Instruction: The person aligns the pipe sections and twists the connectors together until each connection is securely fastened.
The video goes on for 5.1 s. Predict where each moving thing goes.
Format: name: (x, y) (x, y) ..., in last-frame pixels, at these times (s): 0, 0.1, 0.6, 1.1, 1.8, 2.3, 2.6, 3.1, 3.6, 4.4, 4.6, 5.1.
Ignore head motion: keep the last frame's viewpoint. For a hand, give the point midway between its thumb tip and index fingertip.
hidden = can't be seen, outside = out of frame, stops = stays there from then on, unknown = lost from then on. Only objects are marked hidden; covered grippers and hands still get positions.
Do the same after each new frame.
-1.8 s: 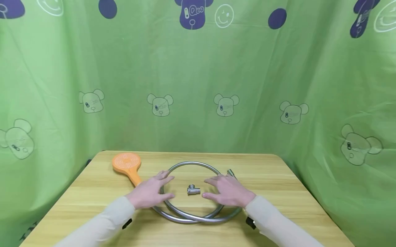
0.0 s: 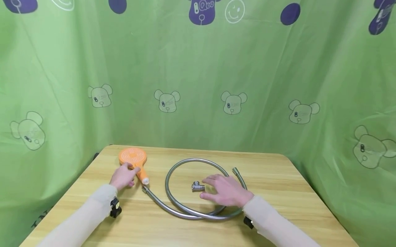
left hand: (147, 166) (147, 166) (150, 164) (150, 163) (153, 165) stops
right hand: (211, 187) (211, 187) (210, 188) (206, 189) (194, 189) (185, 189) (181, 189) (173, 190) (165, 192) (162, 196) (162, 196) (166, 201)

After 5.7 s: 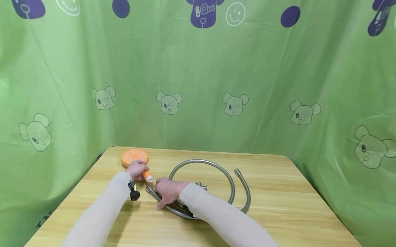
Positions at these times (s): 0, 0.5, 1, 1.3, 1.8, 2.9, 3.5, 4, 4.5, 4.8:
orange shower head: (137, 162) (137, 162) (137, 163) (137, 163) (137, 163) (128, 155) (128, 155) (130, 153) (126, 151) (125, 151)
left hand: (158, 166) (158, 166) (158, 167) (158, 167) (158, 166) (153, 161) (153, 161) (155, 160) (153, 158) (152, 158)
right hand: (169, 202) (168, 202) (169, 200) (170, 198) (167, 199) (166, 188) (167, 183) (165, 177) stops

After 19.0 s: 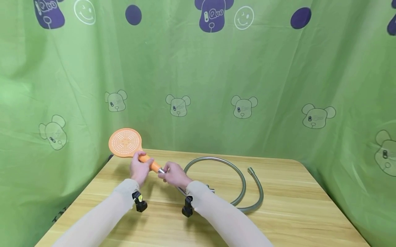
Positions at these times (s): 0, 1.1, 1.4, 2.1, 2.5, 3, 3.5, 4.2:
orange shower head: (130, 148) (130, 148) (131, 149) (133, 152) (134, 153) (134, 156) (135, 160) (137, 163)
left hand: (160, 156) (160, 156) (161, 156) (160, 159) (159, 160) (159, 162) (159, 165) (160, 168)
right hand: (171, 174) (171, 174) (171, 176) (176, 174) (183, 172) (195, 172) (207, 174) (218, 175)

